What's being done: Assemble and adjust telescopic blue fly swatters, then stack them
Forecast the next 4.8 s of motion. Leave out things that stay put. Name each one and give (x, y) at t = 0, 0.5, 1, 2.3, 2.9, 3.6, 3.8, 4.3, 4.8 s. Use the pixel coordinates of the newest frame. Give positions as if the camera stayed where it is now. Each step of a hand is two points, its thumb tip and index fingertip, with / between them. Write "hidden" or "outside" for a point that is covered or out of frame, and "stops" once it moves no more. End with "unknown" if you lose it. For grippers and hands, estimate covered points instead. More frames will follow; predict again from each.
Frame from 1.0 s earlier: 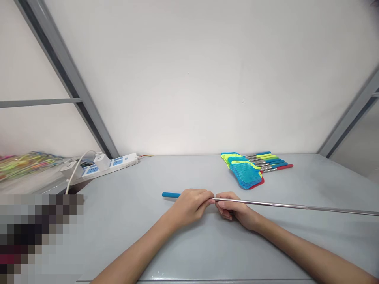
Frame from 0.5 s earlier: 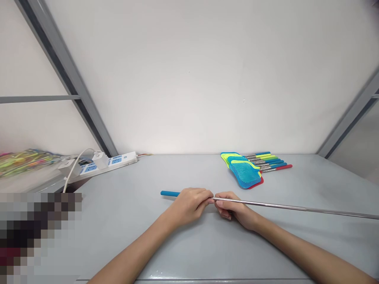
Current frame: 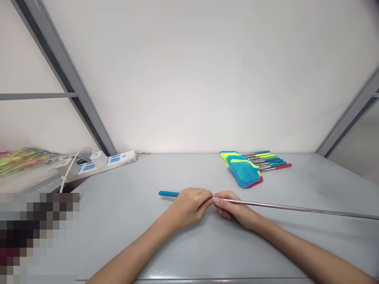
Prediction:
left hand: (210, 201)/(210, 205) (211, 200)/(211, 205) (213, 200)/(211, 205) (210, 202)/(207, 209) (210, 202)/(206, 208) (209, 196)/(205, 199) (205, 192)/(201, 196) (197, 187)/(194, 192) (194, 186)/(191, 190)
right hand: (215, 200)/(224, 212) (216, 201)/(225, 213) (217, 202)/(225, 212) (215, 195)/(223, 215) (214, 195)/(223, 216) (217, 193)/(227, 205) (218, 192)/(228, 204) (219, 191)/(230, 203) (220, 191)/(232, 201)

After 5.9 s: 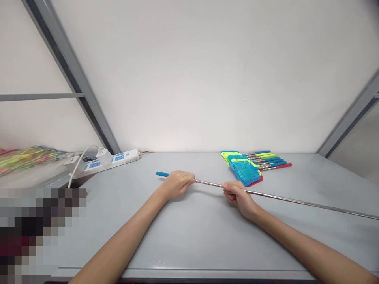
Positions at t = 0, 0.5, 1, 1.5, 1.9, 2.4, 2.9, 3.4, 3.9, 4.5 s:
blue telescopic fly swatter: (275, 197) (274, 185) (278, 185) (279, 190) (280, 188) (278, 189) (279, 186) (279, 190) (276, 186) (284, 194)
left hand: (193, 179)/(190, 186) (201, 185)/(198, 190) (211, 194)/(209, 196) (212, 195)/(211, 199) (212, 194)/(207, 198) (208, 192)/(206, 193) (206, 191)/(206, 191) (210, 195)/(206, 199) (210, 196)/(205, 202) (204, 195)/(213, 197)
right hand: (223, 185)/(236, 195) (226, 180)/(238, 193) (219, 184)/(227, 194) (216, 188)/(223, 202) (217, 188)/(225, 201) (217, 186)/(227, 198) (218, 185)/(228, 197) (217, 185)/(226, 203) stops

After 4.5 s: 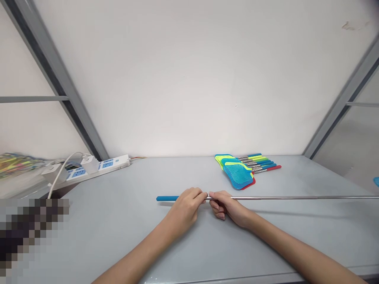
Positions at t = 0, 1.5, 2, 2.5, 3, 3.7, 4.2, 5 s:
blue telescopic fly swatter: (276, 197) (277, 193) (276, 196) (271, 195) (273, 192) (274, 191) (269, 183) (272, 184)
left hand: (199, 201)/(209, 203) (198, 194)/(191, 202) (201, 195)/(200, 198) (200, 196)/(202, 200) (200, 198)/(199, 209) (203, 195)/(191, 205) (201, 205)/(188, 201) (196, 203)/(185, 199)
right hand: (211, 193)/(220, 208) (213, 188)/(218, 204) (214, 188)/(218, 204) (212, 190)/(215, 209) (212, 192)/(215, 212) (211, 193)/(214, 212) (210, 193)/(215, 211) (211, 192)/(220, 206)

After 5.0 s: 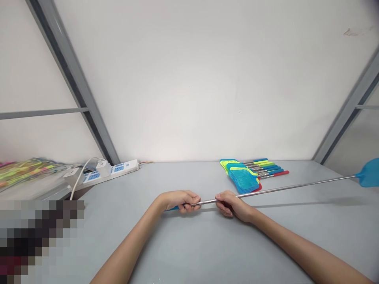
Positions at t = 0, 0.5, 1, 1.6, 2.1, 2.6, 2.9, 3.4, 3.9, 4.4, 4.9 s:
blue telescopic fly swatter: (277, 189) (277, 189) (274, 186) (272, 202) (274, 207) (276, 204) (277, 209) (274, 221) (270, 220) (268, 217) (268, 216)
left hand: (201, 207)/(191, 202) (199, 206)/(188, 202) (202, 201)/(193, 209) (203, 196)/(202, 202) (212, 204)/(211, 208) (214, 204)/(204, 212) (214, 203)/(202, 208) (211, 202)/(194, 201) (203, 194)/(188, 198) (193, 182)/(184, 197) (190, 181)/(181, 195)
right hand: (216, 196)/(226, 210) (218, 195)/(229, 208) (220, 194)/(231, 208) (219, 194)/(227, 207) (218, 192)/(222, 217) (217, 192)/(227, 216) (216, 193)/(226, 216) (214, 194)/(223, 216) (215, 195)/(224, 214) (216, 194)/(225, 213) (217, 195)/(227, 214)

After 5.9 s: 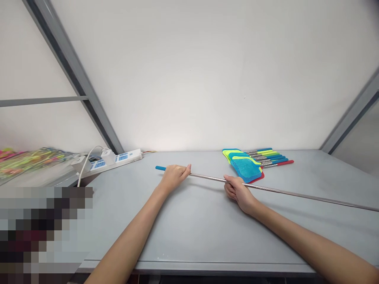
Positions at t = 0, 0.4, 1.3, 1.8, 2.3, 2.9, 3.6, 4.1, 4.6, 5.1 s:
blue telescopic fly swatter: (272, 190) (273, 189) (273, 187) (272, 174) (265, 186) (267, 187) (274, 197) (275, 193) (279, 184) (283, 176)
left hand: (190, 167)/(182, 180) (190, 168)/(182, 181) (204, 180)/(198, 185) (191, 175)/(187, 181) (206, 184)/(203, 186) (208, 186)/(202, 191) (203, 178)/(197, 188) (199, 176)/(190, 185) (195, 174)/(185, 183) (191, 172)/(182, 182)
right hand: (225, 176)/(237, 193) (225, 176)/(239, 193) (223, 178)/(236, 190) (235, 170)/(249, 183) (223, 179)/(234, 195) (221, 182)/(232, 196) (218, 181)/(229, 192) (219, 181)/(230, 192) (221, 177)/(229, 189) (227, 171)/(228, 176)

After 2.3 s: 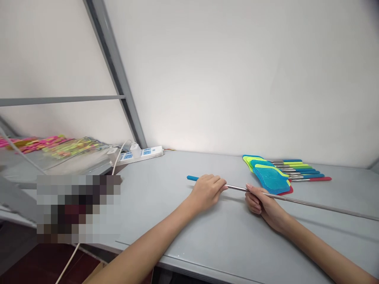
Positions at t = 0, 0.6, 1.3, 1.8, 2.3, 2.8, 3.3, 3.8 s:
blue telescopic fly swatter: (301, 202) (302, 203) (311, 216) (314, 211) (320, 202) (326, 194) (329, 164) (335, 116)
left hand: (228, 188)/(224, 189) (230, 190)/(222, 195) (225, 181)/(217, 190) (221, 179)/(210, 186) (216, 176)/(206, 184) (213, 173)/(203, 182) (225, 186)/(219, 197) (240, 210)/(232, 220)
right hand: (247, 186)/(259, 205) (245, 188)/(256, 206) (242, 187)/(253, 201) (243, 187)/(255, 201) (245, 183)/(254, 198) (252, 178)/(253, 183) (258, 176)/(254, 171) (264, 175)/(254, 175)

